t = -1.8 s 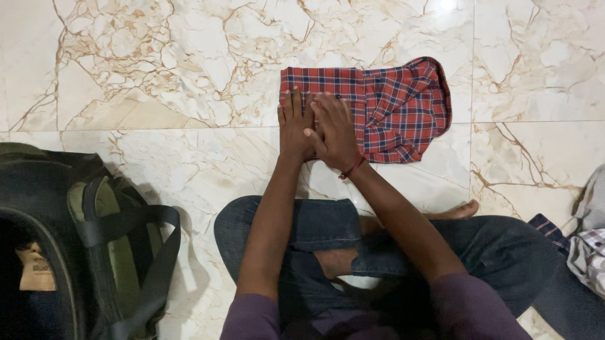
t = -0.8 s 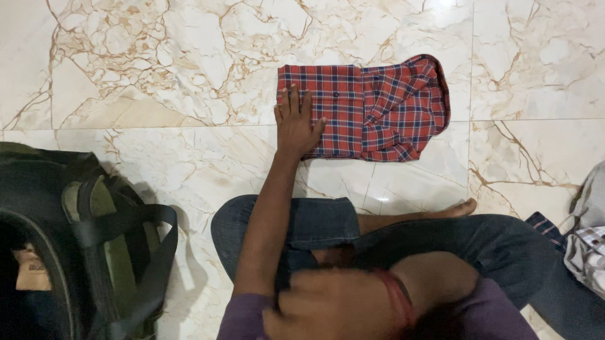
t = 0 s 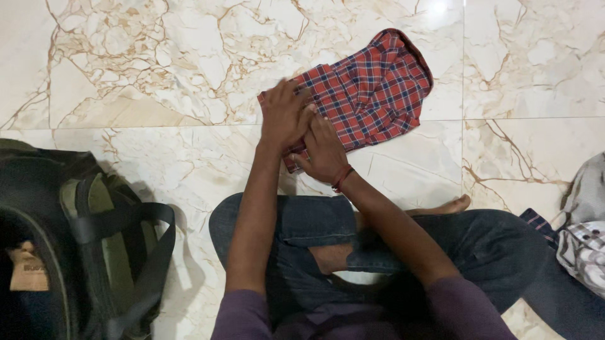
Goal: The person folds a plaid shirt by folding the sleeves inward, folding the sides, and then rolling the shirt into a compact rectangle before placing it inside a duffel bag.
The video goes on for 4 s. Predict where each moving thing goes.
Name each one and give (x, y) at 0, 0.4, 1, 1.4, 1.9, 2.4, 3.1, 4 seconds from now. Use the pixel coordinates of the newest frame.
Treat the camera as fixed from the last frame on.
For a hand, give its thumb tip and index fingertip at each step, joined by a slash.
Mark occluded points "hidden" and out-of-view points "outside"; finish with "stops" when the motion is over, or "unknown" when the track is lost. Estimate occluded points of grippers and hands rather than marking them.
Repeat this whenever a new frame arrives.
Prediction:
red plaid shirt: (347, 102) (348, 102) (348, 102) (348, 102) (338, 110) (300, 130) (310, 126) (324, 137)
left hand: (313, 109)/(307, 93) (336, 111)/(325, 85) (353, 107)/(333, 78) (298, 91)/(268, 74) (284, 137)/(273, 141) (238, 116)/(221, 108) (339, 137)/(334, 135) (335, 167)/(302, 131)
right hand: (289, 153)/(298, 118) (299, 159)/(304, 126) (299, 156)/(305, 132) (304, 154)/(317, 123) (318, 144)/(338, 119) (286, 180)/(292, 149) (354, 127)/(346, 117) (354, 155)/(369, 144)

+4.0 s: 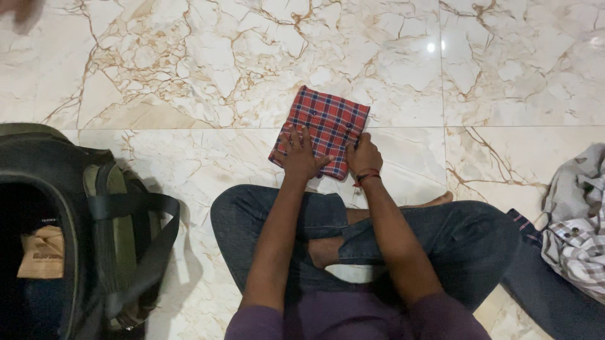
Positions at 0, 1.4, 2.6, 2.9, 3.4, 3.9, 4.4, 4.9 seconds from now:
red plaid shirt: (321, 130) (322, 122) (343, 142) (345, 148) (350, 149) (363, 146) (419, 130) (457, 115)
black and green duffel bag: (72, 234) (72, 234) (72, 234) (68, 233) (74, 237) (132, 175) (227, 115) (264, 105)
left hand: (331, 155)/(302, 125) (305, 108)/(283, 95) (76, 168)/(17, 179) (72, 169)/(20, 168) (143, 144)/(109, 125) (247, 97)/(228, 65) (362, 141)/(380, 110) (370, 157)/(381, 112)
right hand: (348, 145)/(361, 137) (337, 96)/(338, 83) (354, 125)/(360, 119) (357, 136)/(361, 125) (364, 140)/(367, 127) (380, 136)/(386, 124) (443, 126)/(452, 116) (481, 117)/(497, 110)

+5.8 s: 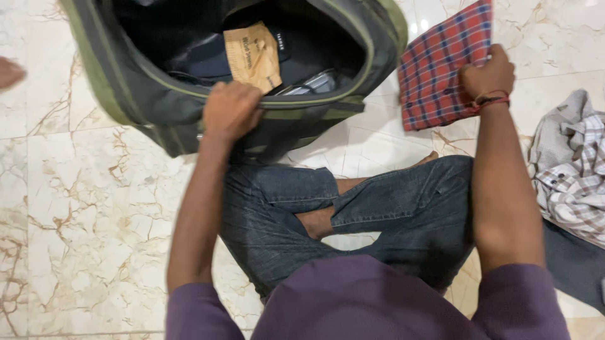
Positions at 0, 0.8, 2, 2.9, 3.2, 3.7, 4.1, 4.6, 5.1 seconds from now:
red plaid shirt: (444, 70) (391, 37) (277, 69) (273, 76) (272, 79) (270, 75) (268, 73) (276, 78) (284, 80)
black and green duffel bag: (241, 57) (298, 72) (273, 65) stops
left hand: (263, 111)/(257, 102) (357, 150)/(343, 144) (266, 87)/(285, 73) (260, 89)/(279, 73) (257, 87)/(278, 71) (257, 87)/(279, 71) (253, 87)/(276, 69) (255, 85)/(279, 69) (248, 79)/(274, 62)
right hand: (471, 69)/(486, 57) (419, 15)/(422, 10) (321, 47)/(322, 22) (285, 85)/(290, 74) (291, 102)/(290, 68) (294, 91)/(305, 76) (290, 87)/(297, 74) (331, 51)/(345, 18) (320, 64)/(313, 44)

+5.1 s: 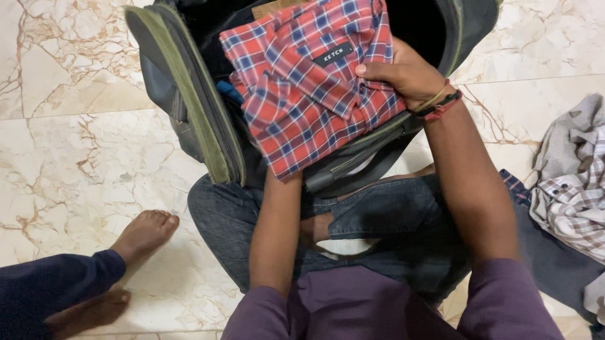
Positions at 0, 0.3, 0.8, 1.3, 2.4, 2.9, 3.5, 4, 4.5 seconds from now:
red plaid shirt: (310, 83) (326, 63) (307, 34) (310, 13) outside outside stops
left hand: (265, 79)/(295, 56) (249, 85)/(274, 62) (255, 78)/(255, 67) (271, 66)/(264, 58) (307, 60)/(305, 50) (304, 65)/(306, 57) (308, 70)/(309, 61) stops
right hand: (359, 69)/(347, 39) (364, 37)/(355, 9) (335, 18)/outside outside outside outside (271, 8)/outside (273, 23)/outside (276, 32)/outside

